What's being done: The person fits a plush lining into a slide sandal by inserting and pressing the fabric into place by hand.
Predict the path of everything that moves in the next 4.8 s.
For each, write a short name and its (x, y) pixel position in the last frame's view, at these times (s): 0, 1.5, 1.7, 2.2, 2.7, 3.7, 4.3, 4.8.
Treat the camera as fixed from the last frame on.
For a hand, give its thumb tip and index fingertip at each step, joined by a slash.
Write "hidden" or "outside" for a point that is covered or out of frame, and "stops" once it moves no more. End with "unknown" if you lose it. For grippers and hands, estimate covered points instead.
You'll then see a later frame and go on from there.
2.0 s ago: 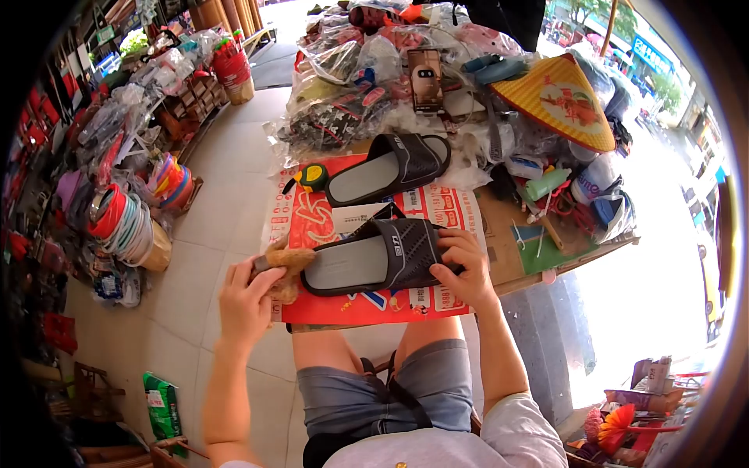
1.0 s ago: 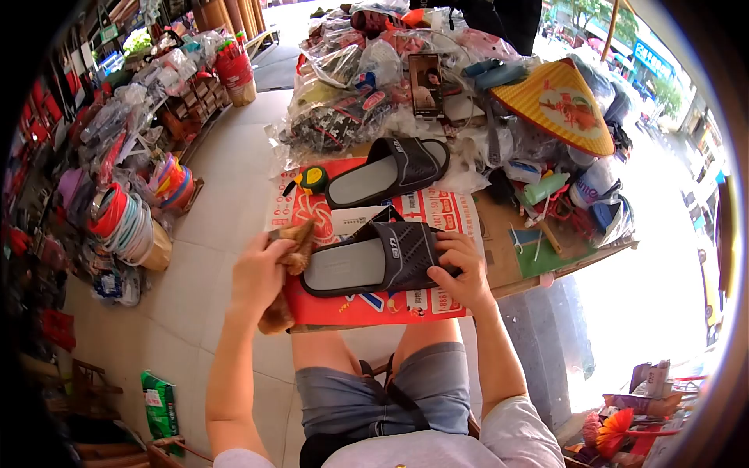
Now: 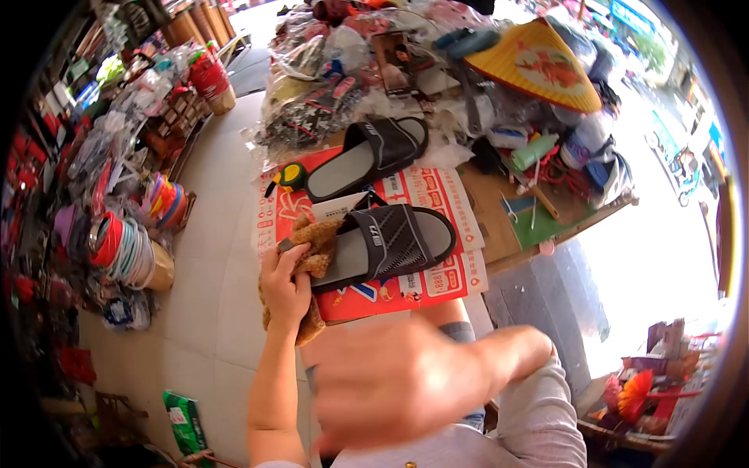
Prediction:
brown plush fabric: (307, 260) (312, 266) (291, 235) (300, 246) (282, 259) (289, 273) (270, 260) (282, 257)
left hand: (293, 273)/(304, 246) (315, 249)/(328, 235) (279, 250)/(290, 228) (287, 261)/(297, 237) (269, 282)/(275, 253) (276, 293)/(286, 267) (258, 266)/(269, 244) (267, 278)/(277, 248)
right hand: (332, 418)/(351, 407) (410, 241)/(418, 210) (410, 242)/(418, 211) (410, 243)/(417, 216) stops

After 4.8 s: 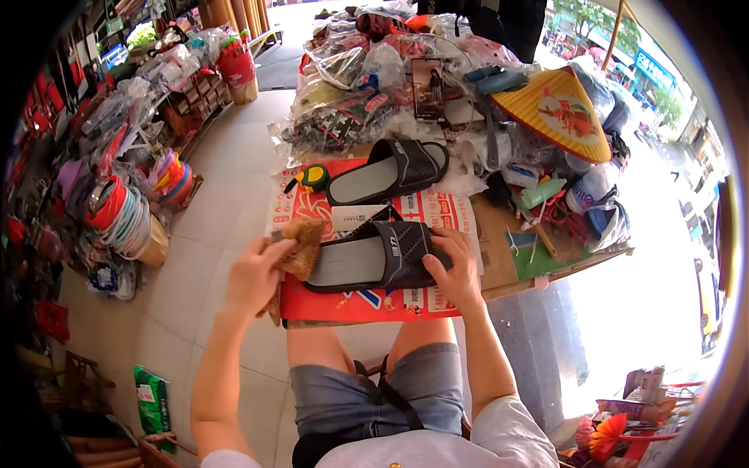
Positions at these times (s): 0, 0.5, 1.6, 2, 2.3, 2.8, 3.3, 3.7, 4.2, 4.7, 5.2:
brown plush fabric: (297, 253) (332, 261) (334, 254) (343, 257) (342, 258) (342, 255) (297, 254) (348, 262) (367, 249) (323, 253) (368, 262)
left hand: (278, 270)/(295, 243) (320, 272)/(342, 248) (312, 250)/(336, 229) (331, 273)/(340, 248) (331, 274)/(338, 248) (331, 279)/(336, 248) (276, 280)/(290, 252) (321, 283)/(338, 267) (348, 285)/(360, 259) (320, 295)/(334, 237) (357, 280)/(367, 237)
right hand: (420, 257)/(431, 238) (423, 258)/(432, 240) (422, 258)/(432, 241) (458, 257)/(461, 245) outside (492, 449)/(486, 433) (410, 275)/(423, 231) stops

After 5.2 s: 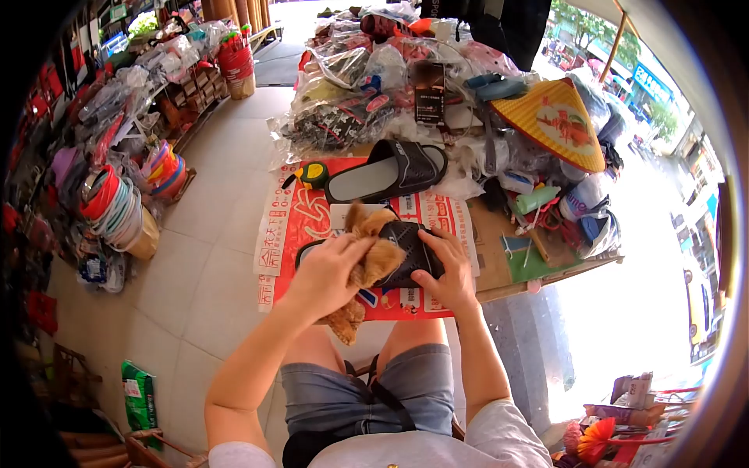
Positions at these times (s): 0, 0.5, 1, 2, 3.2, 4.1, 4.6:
brown plush fabric: (367, 260) (345, 258) (321, 259) (287, 266) (289, 264) (352, 206) (397, 211)
left hand: (356, 278)/(368, 235) (331, 273)/(341, 250) (319, 279)/(320, 254) (294, 289)/(291, 267) (290, 280)/(291, 263) (338, 217)/(349, 195) (395, 223)/(400, 202)

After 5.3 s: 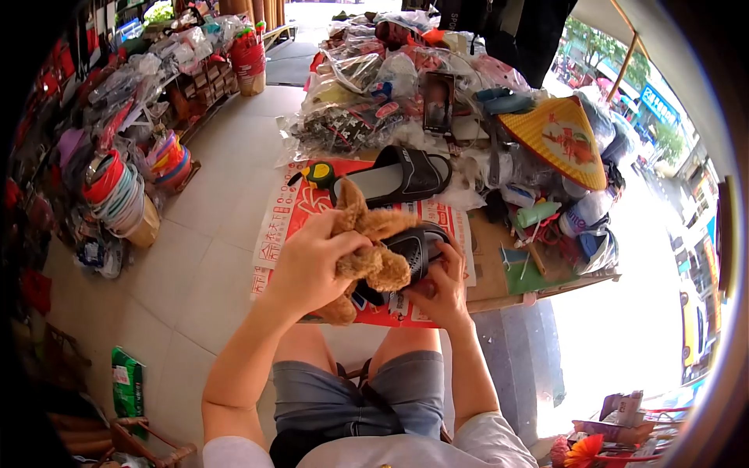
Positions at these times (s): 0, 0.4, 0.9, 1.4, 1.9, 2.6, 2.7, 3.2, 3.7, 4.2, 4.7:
brown plush fabric: (367, 248) (261, 259) (281, 263) (376, 264) (388, 238) (413, 244) (429, 249) (436, 259) (436, 263) (437, 285) (429, 280)
left hand: (358, 262)/(362, 243) (264, 278)/(265, 258) (284, 276)/(281, 256) (372, 287)/(369, 247) (354, 251)/(358, 242) (357, 263)/(368, 253) (356, 261)/(366, 251) (337, 269)/(343, 257) (338, 267)/(340, 259) (359, 286)/(351, 253) (356, 285)/(352, 253)
right hand: (404, 292)/(423, 276) (400, 295)/(422, 277) (400, 286)/(421, 269) (380, 334)/(437, 240) (375, 267)/(382, 233) (405, 247)/(408, 225) (428, 242)/(430, 222) (438, 259)/(436, 239) (431, 267)/(439, 242) (421, 290)/(430, 262) (418, 276)/(427, 249)

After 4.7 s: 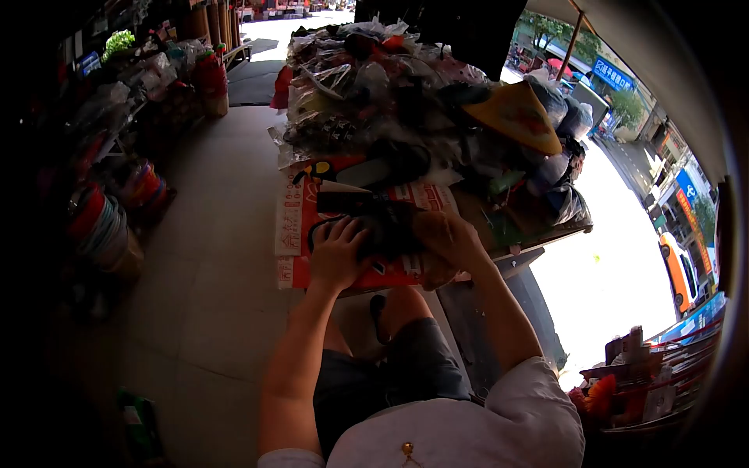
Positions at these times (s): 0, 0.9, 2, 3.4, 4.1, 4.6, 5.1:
brown plush fabric: (433, 239) (401, 215) (409, 217) (435, 223) (445, 223) (448, 222) (434, 218)
right hand: (424, 236)/(426, 214) (399, 227)/(401, 195) (412, 233)/(414, 201) (436, 228)/(439, 200) (440, 223)/(443, 194) (438, 224)/(444, 193) (422, 215)/(428, 201)

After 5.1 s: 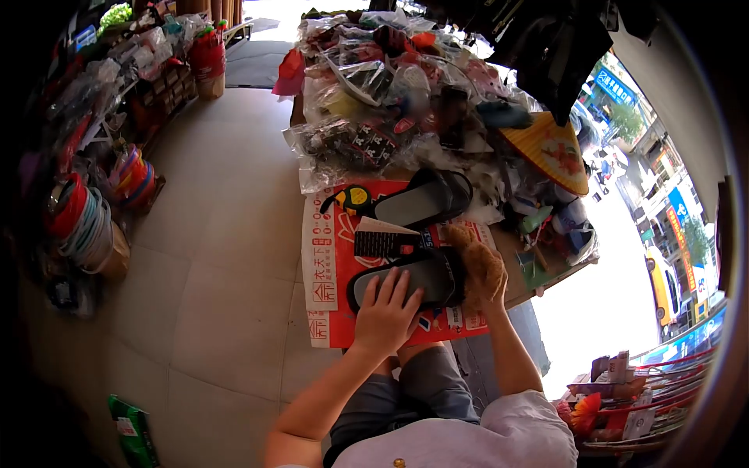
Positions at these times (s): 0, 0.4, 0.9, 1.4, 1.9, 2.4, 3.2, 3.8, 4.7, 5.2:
brown plush fabric: (480, 267) (480, 270) (476, 272) (480, 277) (481, 279) (482, 282) (453, 298) (452, 300) (455, 292) (455, 289)
black slide sandal with grey insole: (415, 282) (418, 281) (423, 281) (431, 281) (427, 280) stops
right hand: (468, 263)/(475, 248) (469, 268)/(481, 251) (465, 276)/(474, 250) (472, 282)/(483, 253) (466, 283)/(478, 249) (473, 295)/(480, 260) (456, 323)/(453, 303) (460, 322)/(456, 306) (458, 314)/(468, 287) (455, 309)/(465, 280)

